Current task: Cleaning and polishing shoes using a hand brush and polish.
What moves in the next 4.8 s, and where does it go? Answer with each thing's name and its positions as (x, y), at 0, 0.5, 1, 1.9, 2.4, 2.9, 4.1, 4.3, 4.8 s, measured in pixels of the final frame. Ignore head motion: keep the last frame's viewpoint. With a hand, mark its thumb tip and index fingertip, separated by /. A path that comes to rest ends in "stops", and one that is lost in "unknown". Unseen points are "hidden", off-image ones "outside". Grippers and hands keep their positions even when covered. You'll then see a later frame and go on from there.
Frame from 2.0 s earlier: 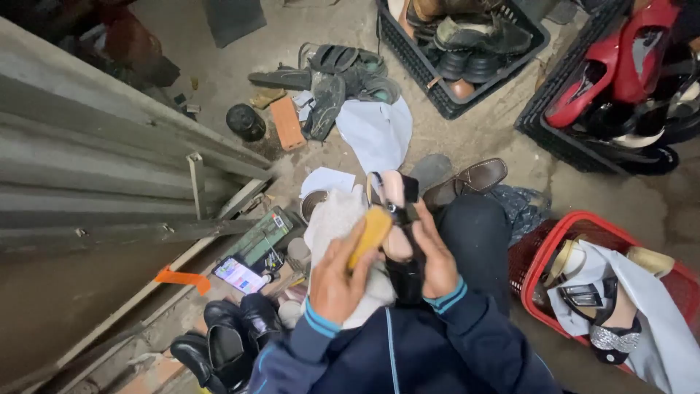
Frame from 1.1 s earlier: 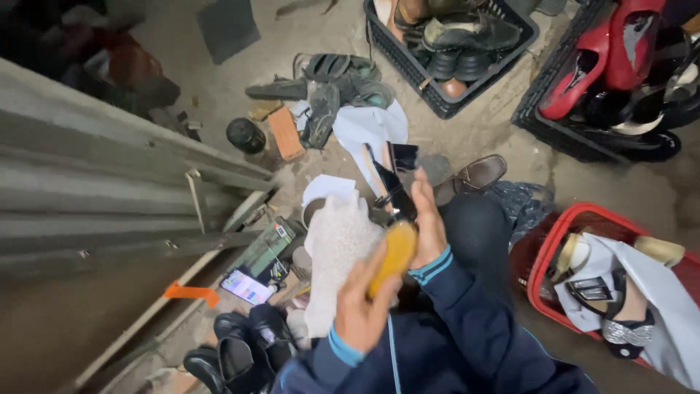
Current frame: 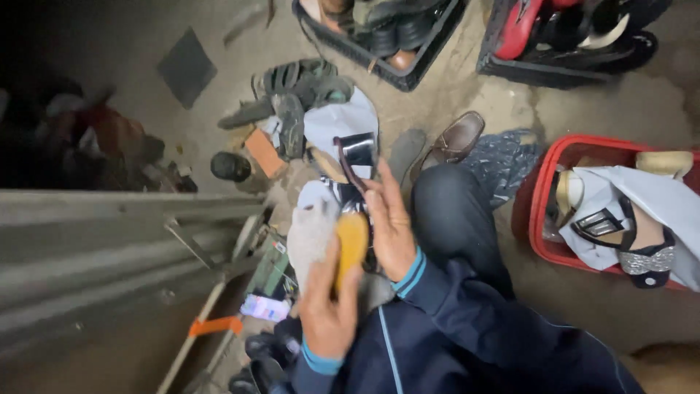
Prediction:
wooden shoe brush with dark bristles: (350, 248) (377, 271) (331, 248) (309, 271) (321, 276) (321, 275) (273, 276) (366, 301) (355, 283)
black patent slingback heeled shoe: (352, 184) (365, 181) (376, 220) (370, 266) (374, 264) (374, 265) (341, 251) (346, 219) (322, 225)
left hand: (354, 272)/(332, 241) (381, 297)/(360, 263) (338, 273)/(316, 243) (313, 290)/(294, 267) (324, 292)/(310, 267) (324, 293)/(307, 269) (283, 293)/(255, 272) (372, 323)/(353, 292) (367, 304)/(336, 279)
right hand: (374, 196)/(380, 163) (381, 177)/(377, 154) (393, 210)/(375, 208) (372, 246)/(345, 271) (376, 248)/(350, 268) (377, 250)/(350, 272) (345, 233)/(338, 208) (354, 198)/(350, 177) (354, 211)/(341, 187)

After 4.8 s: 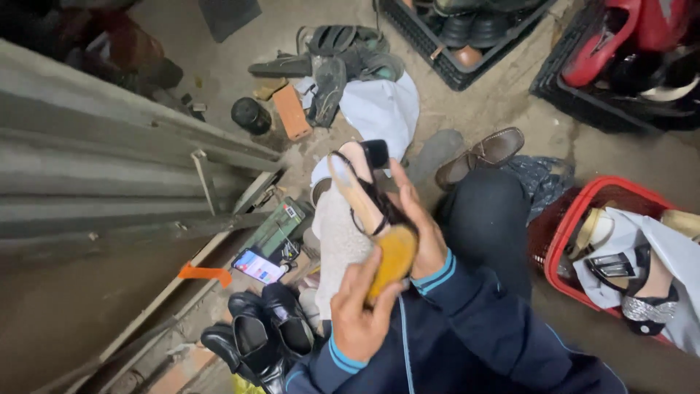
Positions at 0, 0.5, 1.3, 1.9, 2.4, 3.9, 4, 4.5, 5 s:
wooden shoe brush with dark bristles: (393, 260) (391, 286) (289, 246) (289, 254) (293, 247) (306, 276) stops
black patent slingback heeled shoe: (366, 195) (384, 199) (371, 269) (359, 257) (351, 286) (366, 310) stops
left hand: (398, 284)/(375, 251) (398, 310)/(381, 272) (324, 256)/(309, 228) (340, 272)/(306, 220) (341, 263)/(308, 215) (348, 302)/(322, 242) (350, 301)/(323, 242) (353, 302)/(328, 239) (354, 302)/(329, 238)
right hand: (408, 188)/(393, 162) (414, 200)/(413, 163) (366, 246)/(359, 245) (360, 284)/(362, 207) (354, 268)/(354, 223) (369, 286)/(362, 272) (370, 286)/(363, 273) (369, 285)/(362, 274) (370, 284)/(368, 279)

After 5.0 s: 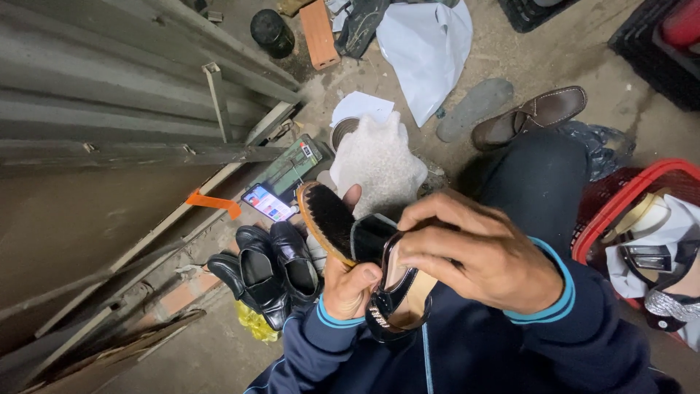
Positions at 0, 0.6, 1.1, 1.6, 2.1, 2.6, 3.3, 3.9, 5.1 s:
left hand: (379, 268)/(354, 191) (374, 267)/(333, 195) (380, 267)/(352, 194) (383, 264)/(355, 192) (374, 261)/(353, 192) (382, 260)/(359, 192) stops
right hand: (404, 255)/(403, 248) (402, 258)/(392, 245) (407, 258)/(401, 244) (411, 250)/(406, 239) (403, 253)/(395, 238) (415, 251)/(406, 242) (412, 247)/(406, 237) (415, 250)/(410, 248) (422, 240)/(411, 232)

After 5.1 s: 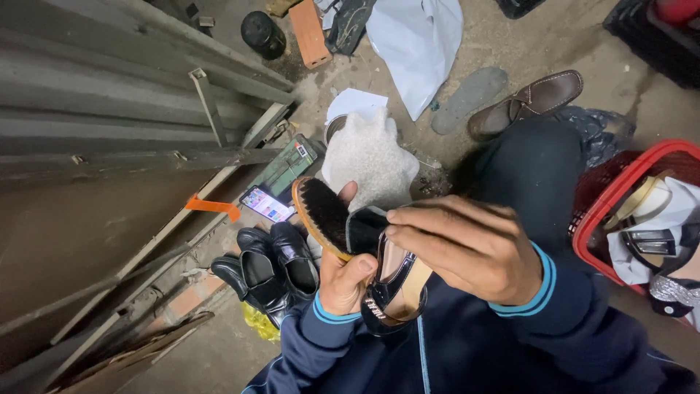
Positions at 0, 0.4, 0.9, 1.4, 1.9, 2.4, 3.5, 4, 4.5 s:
wooden shoe brush with dark bristles: (324, 222) (328, 222) (333, 221) (331, 219) (331, 218) (334, 218) (305, 237) (312, 236) (256, 245)
black patent slingback heeled shoe: (390, 271) (391, 272) (393, 270) (391, 269) (389, 268) (389, 266) (380, 249) (362, 230) (317, 221)
left hand: (372, 257)/(351, 188) (380, 258)/(355, 191) (382, 255)/(359, 190) (369, 253)/(355, 189) (375, 253)/(356, 189) (380, 258)/(364, 205) (341, 259)/(303, 191) (345, 259)/(310, 224) (315, 247)/(268, 214)
right hand: (402, 236)/(392, 229) (413, 250)/(408, 239) (408, 252)/(409, 241) (413, 248)/(387, 231) (398, 246)/(392, 234) (398, 235)/(399, 231) (374, 253)/(378, 190) (362, 257)/(328, 197) (325, 246)/(319, 224)

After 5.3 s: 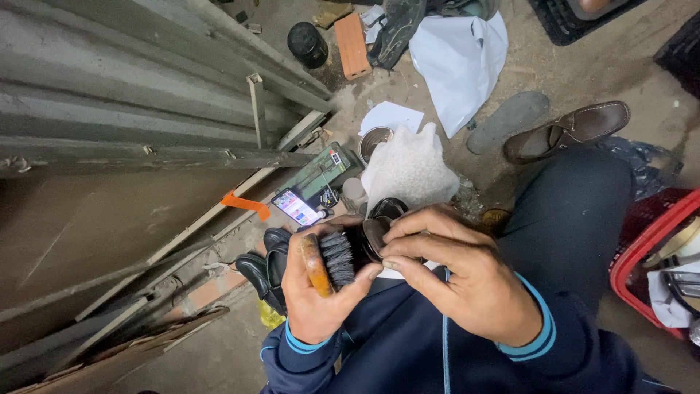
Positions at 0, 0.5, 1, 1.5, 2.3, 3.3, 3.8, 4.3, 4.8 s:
wooden shoe brush with dark bristles: (326, 263) (325, 263) (321, 269) (311, 264) (315, 274) (273, 256) (284, 272) (286, 271) (292, 277)
black patent slingback heeled shoe: (377, 234) (374, 237) (373, 240) (368, 240) (370, 244) (346, 244) (348, 244) (352, 244) (355, 248)
left hand: (379, 266)/(335, 231) (379, 274)/(333, 231) (377, 275)/(332, 241) (372, 276)/(325, 240) (377, 280)/(331, 243) (329, 277)/(307, 229) (341, 279)/(321, 241) (344, 281)/(320, 240) (348, 283)/(328, 244)
right hand: (395, 261)/(383, 255) (382, 261)/(386, 258) (387, 251)/(387, 251) (378, 260)/(372, 254) (395, 243)/(390, 242) (354, 248)/(353, 247) (336, 259)/(351, 256) (360, 248)/(347, 251) (352, 249)/(359, 240)

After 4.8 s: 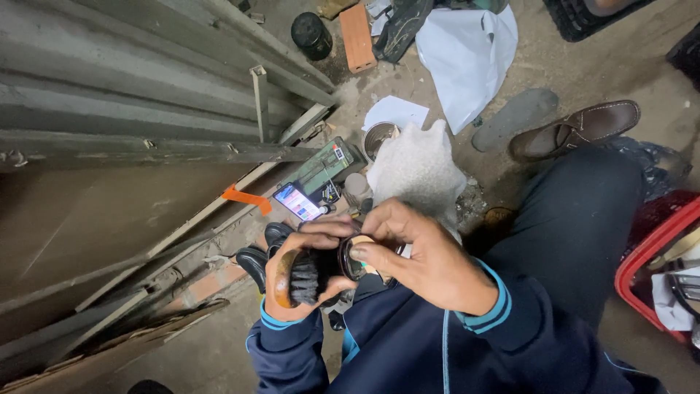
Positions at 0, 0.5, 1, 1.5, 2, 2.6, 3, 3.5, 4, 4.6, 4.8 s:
wooden shoe brush with dark bristles: (296, 278) (290, 237) (288, 226) (289, 216) (283, 208) (303, 181) (315, 189) (308, 184) (316, 178) (325, 182) (327, 185)
black patent slingback heeled shoe: (361, 250) (354, 230) (356, 227) (361, 225) (357, 215) (381, 200) (415, 207) (417, 227) (416, 240) (416, 246) (418, 247)
left hand: (353, 285)/(334, 245) (342, 237)/(287, 201) (346, 224)/(317, 189) (342, 219)/(318, 181) (328, 217)/(325, 170) (355, 192)/(318, 150) (374, 206)/(339, 160) (362, 196)/(337, 164) (356, 181)/(360, 182) (364, 190)/(376, 164) (369, 194)/(377, 164)
right hand: (358, 250)/(365, 242) (352, 229)/(361, 246) (365, 232)/(372, 247) (369, 231)/(376, 240) (376, 222)/(364, 209) (364, 243)/(377, 177) (406, 211)/(409, 161) (413, 215)/(405, 170) (406, 223)/(412, 179) (401, 239)/(423, 194) (401, 242)/(425, 196)

